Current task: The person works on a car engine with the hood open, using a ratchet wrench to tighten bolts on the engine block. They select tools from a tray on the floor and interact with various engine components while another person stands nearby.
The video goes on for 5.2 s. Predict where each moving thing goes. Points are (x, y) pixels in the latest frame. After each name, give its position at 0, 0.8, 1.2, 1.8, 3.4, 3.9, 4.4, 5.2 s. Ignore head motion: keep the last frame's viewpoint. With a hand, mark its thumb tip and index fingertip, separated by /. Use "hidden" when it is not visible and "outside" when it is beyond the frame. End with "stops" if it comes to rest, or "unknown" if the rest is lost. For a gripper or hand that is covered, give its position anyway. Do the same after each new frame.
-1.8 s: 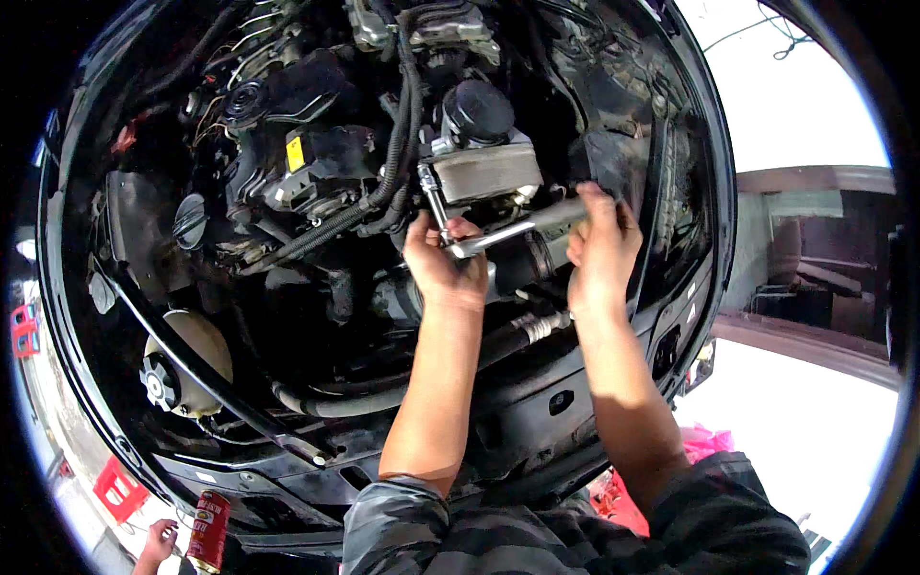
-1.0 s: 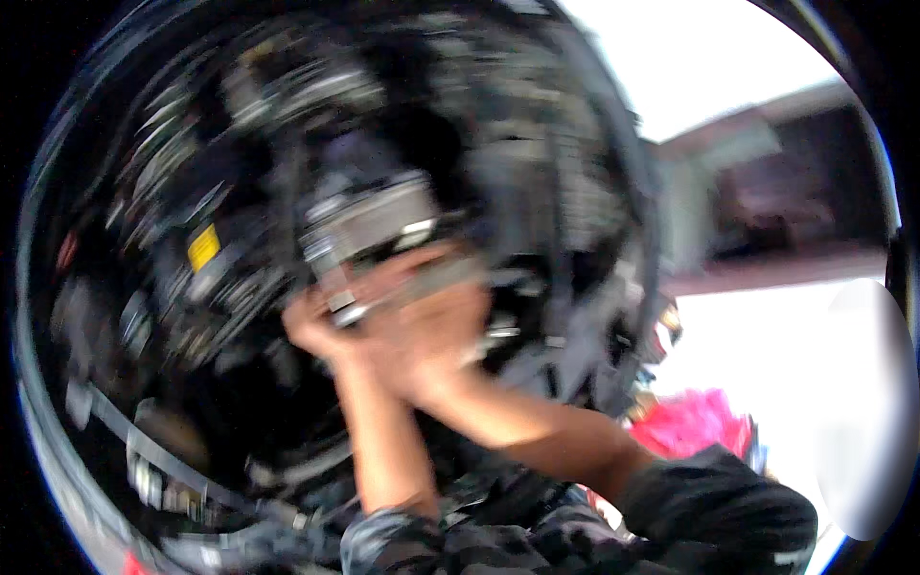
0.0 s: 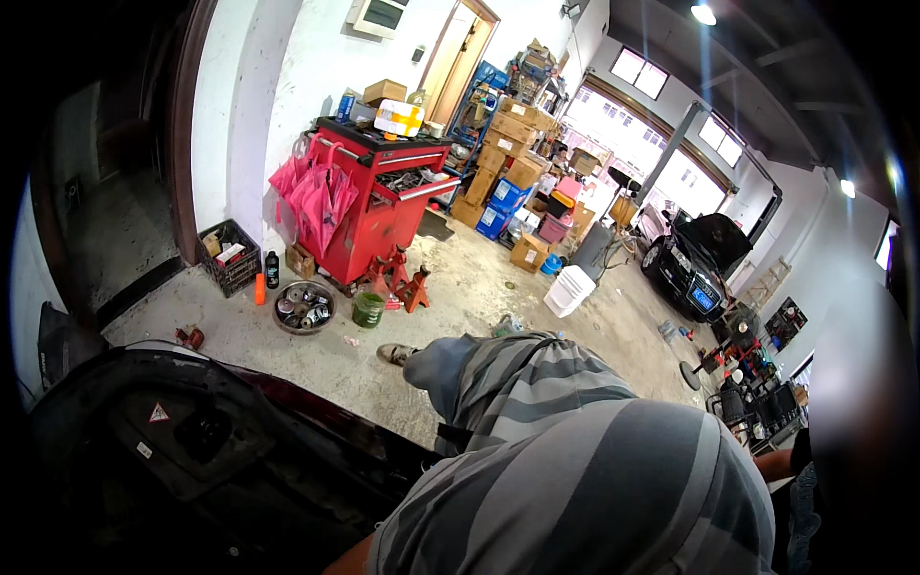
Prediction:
ratchet wrench with dark grip and socket extension: hidden outside outside outside (326, 425) (313, 374) (345, 434) (329, 357)
left hand: outside outside outside outside outside (303, 410)/(300, 423) (377, 492)/(375, 485) (363, 422)/(341, 413)
right hand: outside outside outside outside (316, 443)/(305, 446) (315, 382)/(287, 410) (326, 389)/(313, 433) (347, 340)/(331, 356)

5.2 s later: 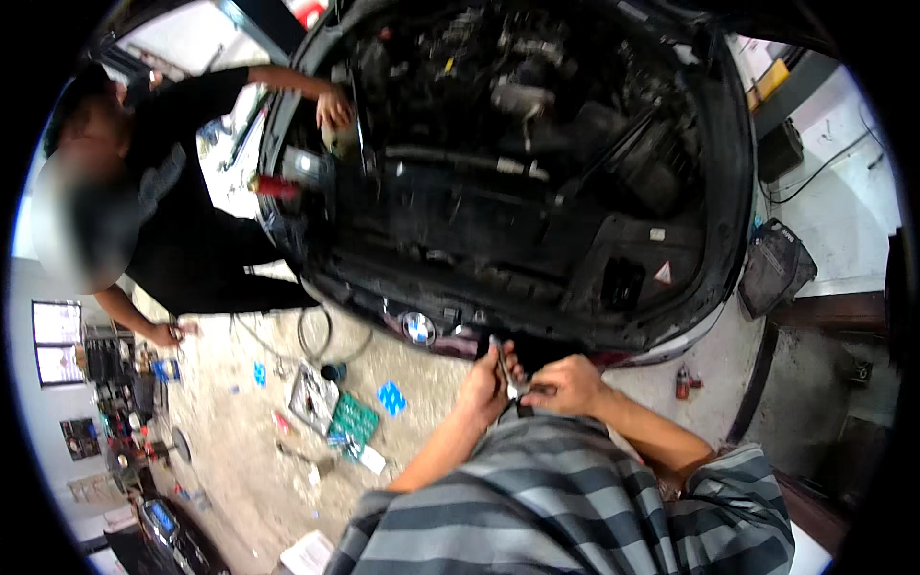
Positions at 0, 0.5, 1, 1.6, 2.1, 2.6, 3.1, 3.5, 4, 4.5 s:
ratchet wrench with dark grip and socket extension: (538, 388) (520, 322) (528, 208) (532, 161) (529, 129) (528, 126) (529, 123) (503, 103) (520, 101) (515, 110)
left hand: (490, 343)/(512, 344) (484, 264)/(501, 269) (491, 117)/(504, 118) (504, 103)/(515, 103) (511, 112)/(519, 111) (515, 113)/(520, 117) (516, 119)/(517, 129) (521, 118)/(528, 128) (531, 121)/(538, 127) (521, 119)/(524, 126)
right hand: (525, 404)/(536, 389) (521, 340)/(533, 325) (523, 214)/(530, 206) (525, 159)/(533, 153) (521, 128)/(529, 124) (525, 125)/(530, 121) (533, 121)/(540, 114) (477, 98)/(488, 93) (483, 96)/(494, 91) (495, 84)/(488, 77)

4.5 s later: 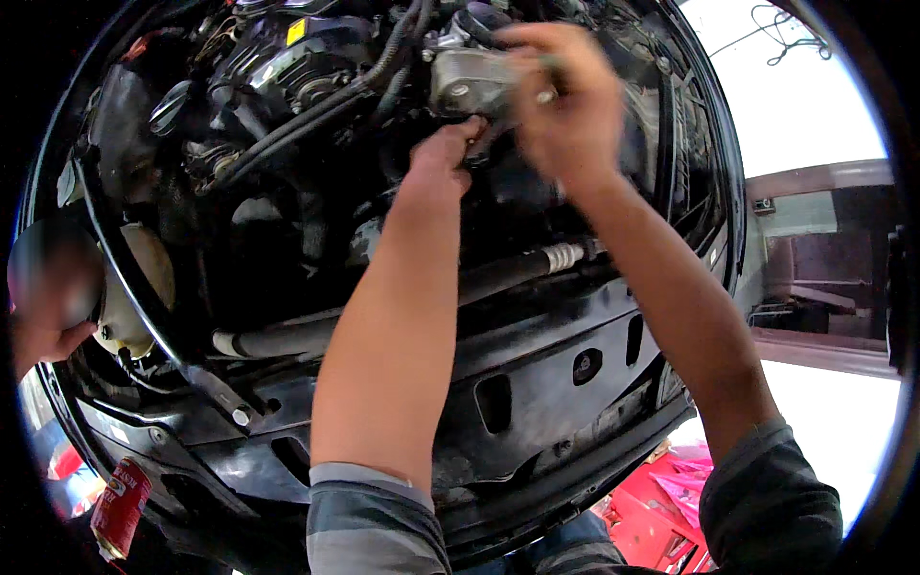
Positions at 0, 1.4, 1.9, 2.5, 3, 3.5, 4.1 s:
ratchet wrench with dark grip and socket extension: (509, 112) (552, 131) (537, 122) (544, 136) (430, 153) (538, 147) (548, 136)
left hand: (484, 123)/(473, 131) (477, 130)/(478, 145) (487, 132)/(485, 134) (465, 122)/(471, 127) (463, 126)/(464, 111) (473, 133)/(474, 125) (485, 135)/(485, 133)
right hand: (527, 59)/(509, 39) (608, 85)/(614, 79) (553, 72)/(567, 56) (567, 69)/(597, 60) (427, 126)/(439, 115) (521, 98)/(514, 103) (544, 94)/(538, 120)

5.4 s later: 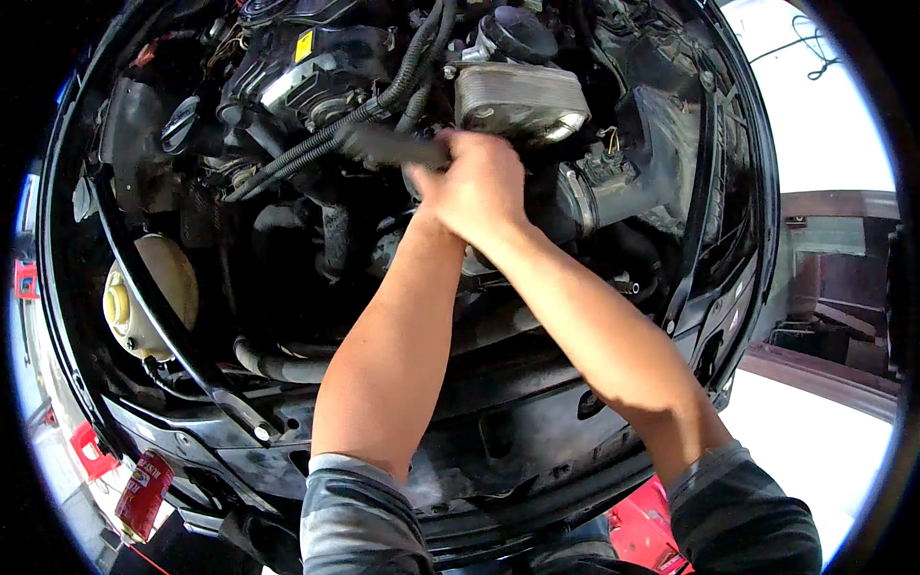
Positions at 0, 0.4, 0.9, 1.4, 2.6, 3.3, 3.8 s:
ratchet wrench with dark grip and socket extension: (428, 155) (434, 158) (557, 143) (535, 139) (427, 156) (423, 143) hidden
left hand: (489, 147)/(509, 143) (470, 142)/(484, 137) (494, 130)/(509, 123) (490, 140)/(505, 136) (473, 139)/(489, 139) (457, 125)/(476, 113) (492, 136)/(504, 136)
right hand: (423, 167)/(437, 153) (423, 163)/(438, 159) (546, 97)/(526, 128) (523, 99)/(502, 128) (429, 153)/(443, 154) (401, 144)/(432, 106) (408, 117)/(421, 100)

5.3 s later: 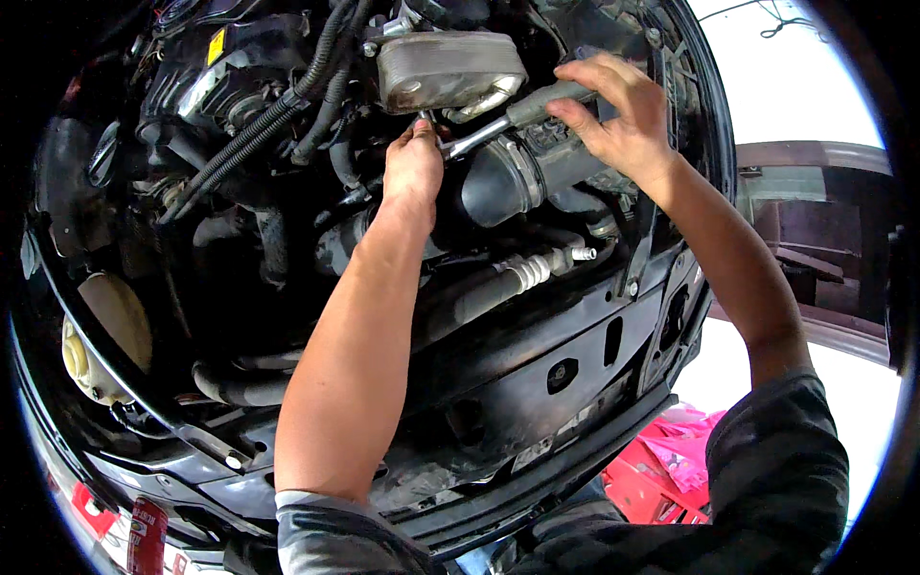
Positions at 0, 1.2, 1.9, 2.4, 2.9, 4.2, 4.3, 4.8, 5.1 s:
ratchet wrench with dark grip and socket extension: (503, 124) (502, 129) (452, 131) (454, 133) (431, 149) (508, 104) (490, 99) (521, 122) (399, 137)
left hand: (420, 119)/(445, 136) (424, 121)/(449, 133) (435, 120)/(450, 120) (427, 119)/(425, 118) (425, 122)/(437, 117) (391, 99)/(407, 95) (380, 101)/(399, 95) (404, 88)/(404, 96) (381, 91)/(395, 96)
right hand: (550, 104)/(562, 72) (524, 141)/(540, 105) (501, 123)/(476, 105) (513, 128)/(498, 110) (456, 138)/(451, 121) (527, 120)/(543, 76) (518, 105)/(526, 60) (581, 80)/(573, 70) (385, 69)/(336, 39)

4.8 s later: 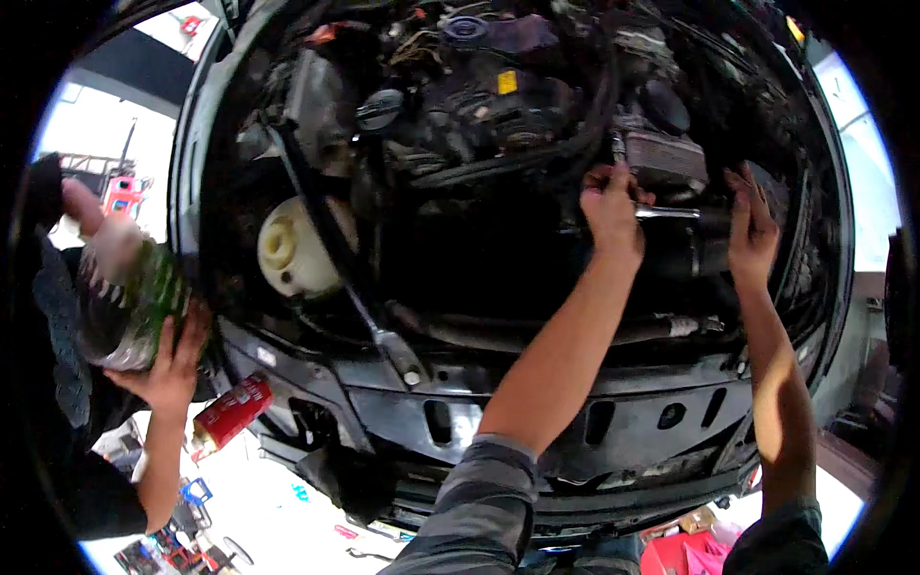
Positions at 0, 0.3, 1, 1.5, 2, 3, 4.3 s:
ratchet wrench with dark grip and socket extension: (693, 214) (620, 204) (671, 191) (680, 196) (690, 201) (668, 197) outside
left hand: (620, 164)/(619, 170) (604, 161)/(613, 168) (610, 153)/(617, 159) (591, 160)/(610, 160) (607, 168)/(621, 166) (600, 164)/(612, 172) outside
right hand: (735, 192)/(732, 183) (635, 168)/(612, 137) (721, 138)/(693, 106) (653, 170)/(624, 145) (745, 170)/(735, 142) (696, 160)/(713, 170) (660, 499)/(660, 485)

